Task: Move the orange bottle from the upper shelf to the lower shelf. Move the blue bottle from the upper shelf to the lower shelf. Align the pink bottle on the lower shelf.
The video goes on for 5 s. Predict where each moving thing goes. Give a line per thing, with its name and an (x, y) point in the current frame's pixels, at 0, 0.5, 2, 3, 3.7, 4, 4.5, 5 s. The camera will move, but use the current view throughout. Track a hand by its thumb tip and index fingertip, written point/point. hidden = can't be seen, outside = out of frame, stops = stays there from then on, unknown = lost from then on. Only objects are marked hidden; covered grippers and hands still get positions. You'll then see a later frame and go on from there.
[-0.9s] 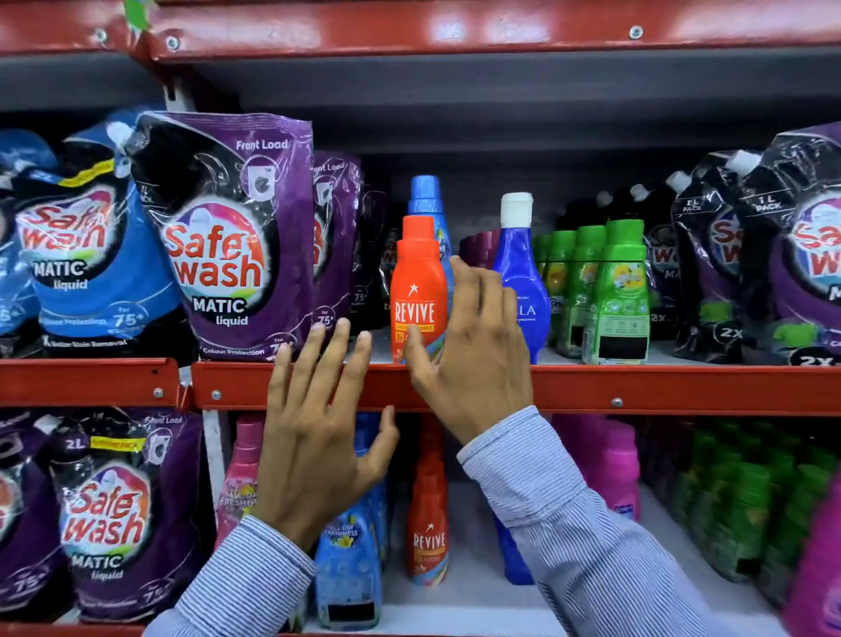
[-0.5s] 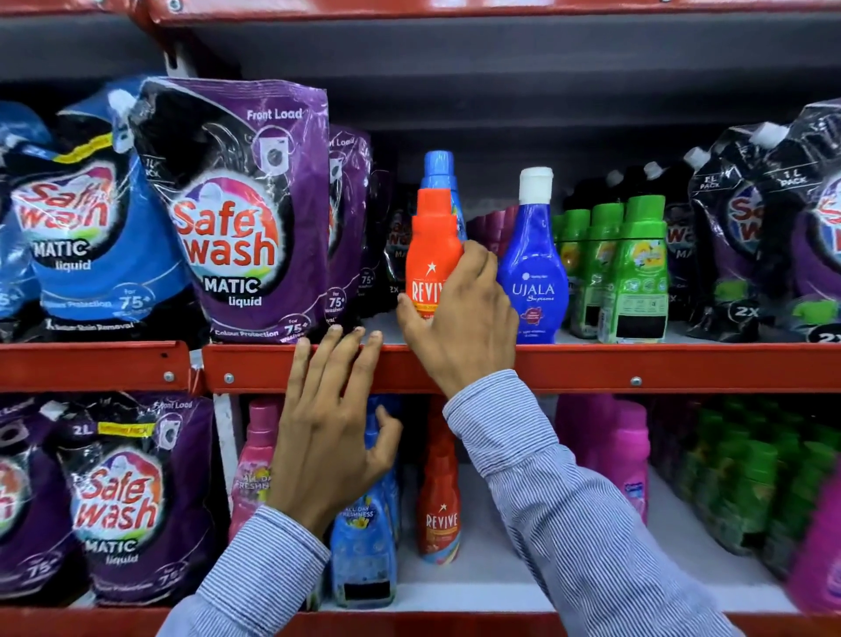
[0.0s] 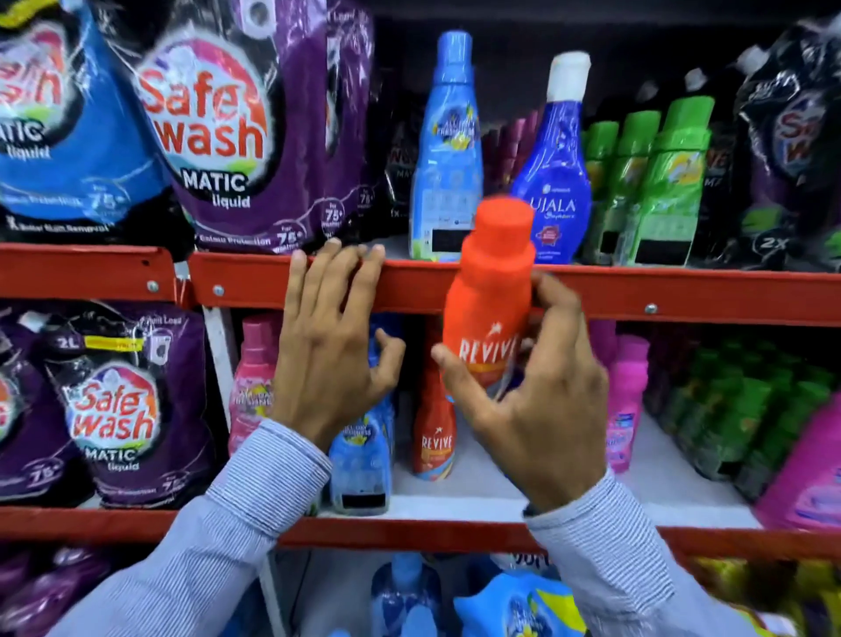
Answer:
orange Revive bottle: (489, 302) (444, 440) (439, 455) stops
dark blue Ujala bottle: (553, 177) (553, 177) (546, 179) (573, 430) (554, 461) stops
pink Vanish bottle: (811, 473) (811, 473) (811, 473) (811, 473) (811, 473) (811, 473) (835, 451) (758, 429)
left hand: (380, 331)/(370, 246) (377, 334)/(371, 248) (472, 323)/(460, 243) (472, 315)/(453, 247) (527, 375)/(501, 294) (635, 546)/(629, 495) (621, 597)/(612, 532) (622, 584)/(619, 521)
right hand: (443, 341)/(526, 277) (418, 466)/(461, 430) (500, 212)/(616, 127) (540, 459)/(592, 406) (533, 495)/(580, 441) (658, 506)/(695, 478) (770, 494)/outside (705, 474)/(768, 463)

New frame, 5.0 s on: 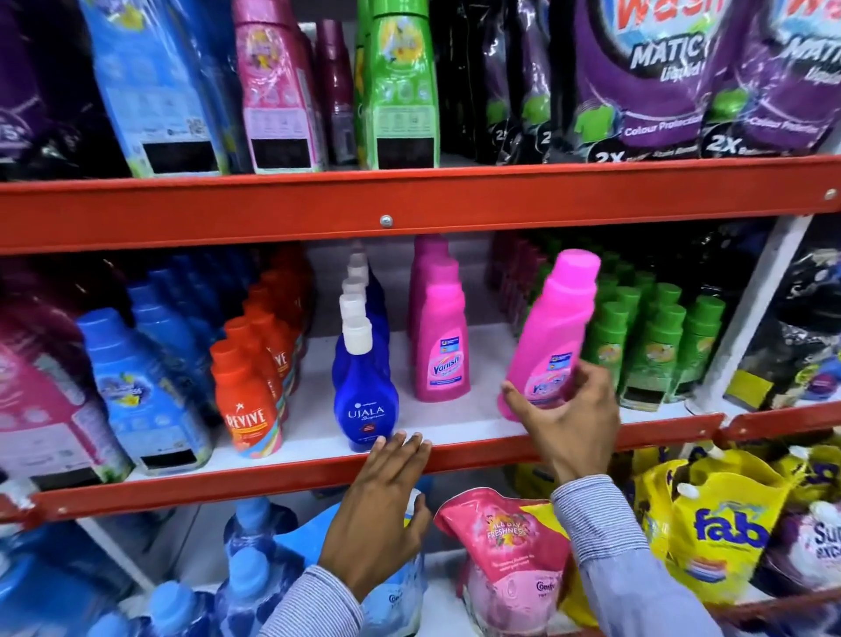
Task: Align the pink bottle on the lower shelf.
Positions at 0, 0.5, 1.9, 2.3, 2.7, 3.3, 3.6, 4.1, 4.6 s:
pink Vanish bottle: (552, 338) (456, 357) stops
left hand: (422, 498)/(429, 441) (411, 501)/(414, 449) (342, 471)/(325, 410) (329, 467)/(314, 413) (237, 456)/(206, 419) (235, 465)/(207, 412) (236, 464)/(224, 413) (435, 453)/(412, 396) (431, 437)/(420, 383)
right hand: (505, 387)/(569, 369) (422, 402)/(482, 381) (402, 438)/(391, 397) (402, 432)/(404, 394) (278, 453)/(281, 410) (278, 444)/(264, 408) (361, 453)/(334, 442) (487, 416)/(489, 382) (493, 417)/(474, 379)

